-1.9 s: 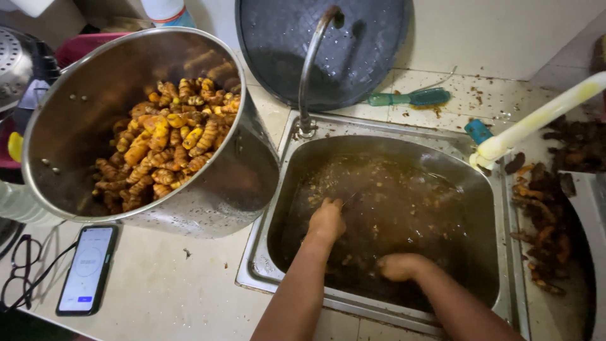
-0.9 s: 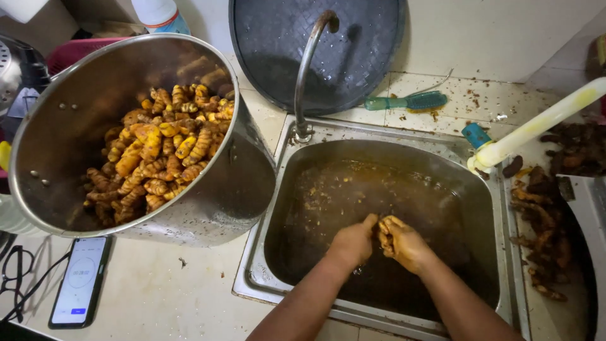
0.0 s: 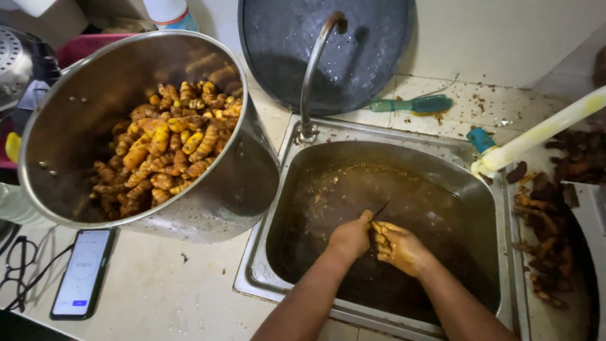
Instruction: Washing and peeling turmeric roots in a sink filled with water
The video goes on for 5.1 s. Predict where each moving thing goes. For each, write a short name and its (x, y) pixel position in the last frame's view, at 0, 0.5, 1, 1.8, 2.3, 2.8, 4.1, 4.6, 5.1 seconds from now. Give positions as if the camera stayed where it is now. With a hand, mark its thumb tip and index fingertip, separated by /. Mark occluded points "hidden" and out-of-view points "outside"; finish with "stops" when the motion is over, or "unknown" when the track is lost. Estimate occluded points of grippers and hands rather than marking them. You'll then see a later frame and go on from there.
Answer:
small dark paring knife: (378, 213) (361, 216) (381, 217) (374, 215) (374, 215) (367, 218) (380, 215) (379, 208) (365, 220)
left hand: (366, 236)/(368, 213) (356, 233)/(353, 212) (370, 235)/(370, 218) (362, 236)/(364, 215) (361, 233)/(367, 219) (356, 233)/(362, 222) (371, 235)/(369, 215) (373, 230)/(368, 215) (355, 237)/(354, 221)
right hand: (382, 230)/(378, 231) (384, 229)/(378, 223) (378, 229)/(372, 224) (378, 232)/(376, 226) (377, 230)/(378, 221) (373, 236)/(372, 227) (380, 225)/(378, 216) (379, 226)/(377, 219) (373, 234)/(370, 235)

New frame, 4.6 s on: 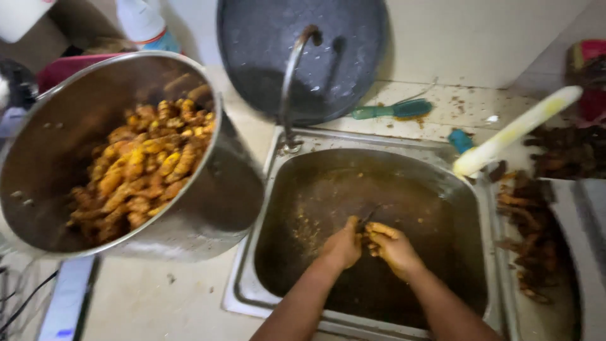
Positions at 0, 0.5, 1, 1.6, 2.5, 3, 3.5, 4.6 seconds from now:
small dark paring knife: (367, 217) (355, 229) (362, 219) (368, 225) (371, 225) (367, 216) (363, 226) (371, 229)
left hand: (362, 239)/(357, 224) (345, 246)/(344, 230) (362, 230)/(350, 219) (354, 248)/(357, 221) (364, 243)/(359, 222) (362, 224)/(352, 225) (357, 243)/(359, 221) (355, 253)/(363, 229)
right hand: (369, 234)/(367, 227) (364, 243)/(361, 243) (363, 238)/(360, 233) (367, 236)/(361, 231) (370, 237)/(362, 229) (371, 238)/(363, 233) (372, 235)/(363, 230) (370, 241)/(376, 242)

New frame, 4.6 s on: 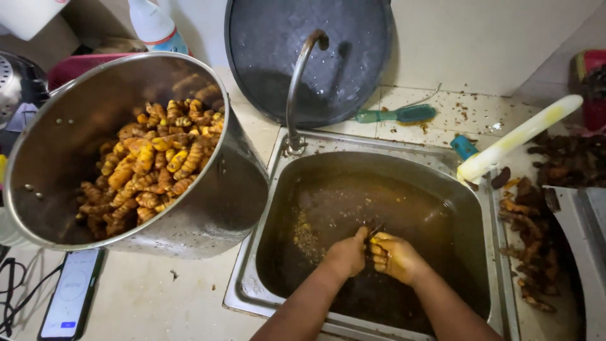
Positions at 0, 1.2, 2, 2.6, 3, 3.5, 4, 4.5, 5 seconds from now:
small dark paring knife: (374, 231) (369, 216) (371, 222) (352, 223) (355, 225) (360, 227) (364, 228) (373, 221) (378, 229)
yellow turmeric root: (375, 242) (374, 238) (376, 233) (362, 215) (208, 165) stops
knobby turmeric root: hidden hidden hidden hidden hidden (380, 207) (390, 245) (383, 242) (382, 247)
left hand: (358, 255)/(366, 231) (362, 237)/(363, 231) (362, 240)/(363, 223) (341, 242)/(346, 229) (340, 244)/(343, 239) (350, 254)/(349, 239) (360, 235)/(358, 228) (365, 232)/(368, 223) (357, 252)/(371, 226)
right hand: (373, 243)/(379, 245) (372, 237)/(371, 240) (377, 232)/(377, 232) (364, 213)/(359, 210) (240, 93)/(226, 80) (389, 216)/(378, 191) (389, 239)/(385, 234) (386, 231)/(380, 231) (381, 236)/(378, 233)

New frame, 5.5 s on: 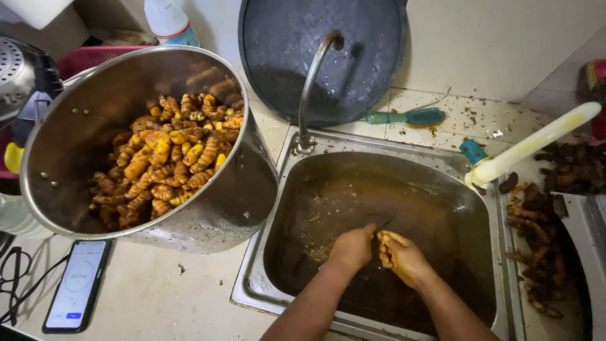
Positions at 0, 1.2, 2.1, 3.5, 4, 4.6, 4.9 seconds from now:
small dark paring knife: (383, 226) (365, 224) (385, 238) (369, 235) (379, 236) (384, 230) (382, 228)
left hand: (367, 247)/(374, 232) (358, 238)/(362, 224) (381, 247)/(378, 227) (370, 230)/(368, 226) (377, 242)/(381, 230) (373, 247)/(374, 233) (375, 241)/(376, 230)

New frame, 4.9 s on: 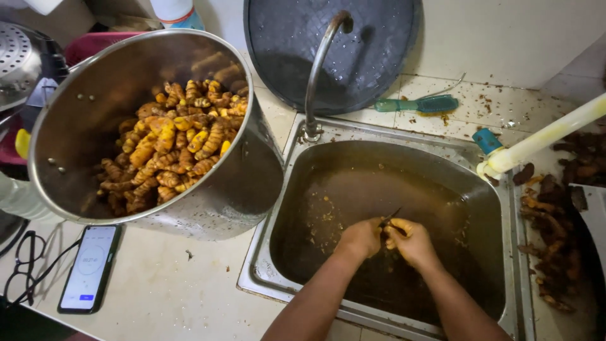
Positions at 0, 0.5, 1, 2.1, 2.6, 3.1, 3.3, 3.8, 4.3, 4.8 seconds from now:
small dark paring knife: (389, 218) (376, 229) (385, 218) (381, 215) (381, 222) (364, 220) (386, 214) (394, 225) (387, 225) (387, 221)
left hand: (382, 231)/(383, 221) (374, 233)/(368, 220) (384, 234)/(384, 222) (376, 233)/(375, 225) (381, 239)/(378, 232) (361, 237)/(363, 223) (382, 221)/(379, 215) (392, 234)/(393, 208) (387, 229)/(389, 215) (383, 222)/(387, 213)
right hand: (388, 229)/(389, 221) (381, 246)/(384, 239) (381, 236)/(387, 226) (382, 238)/(384, 228) (390, 235)/(391, 225) (395, 230)/(392, 221) (398, 226)/(400, 213) (402, 222)/(397, 214) (400, 225)/(392, 214) (397, 223)/(390, 214)

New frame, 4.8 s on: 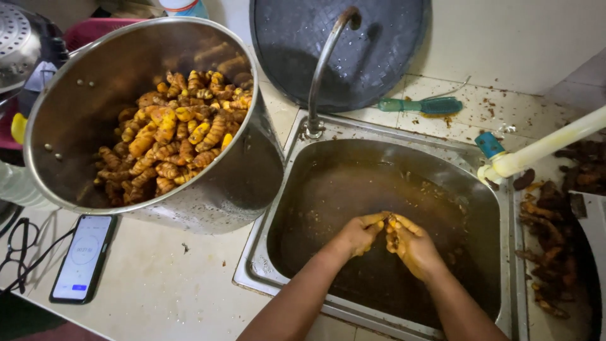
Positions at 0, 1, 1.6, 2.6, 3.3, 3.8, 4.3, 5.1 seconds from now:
left hand: (380, 223)/(386, 214) (376, 221)/(377, 215) (384, 235)/(386, 221) (379, 219)/(382, 211) (379, 219)/(383, 208) (377, 224)/(381, 213) (376, 223)/(379, 214) (381, 225)/(386, 216)

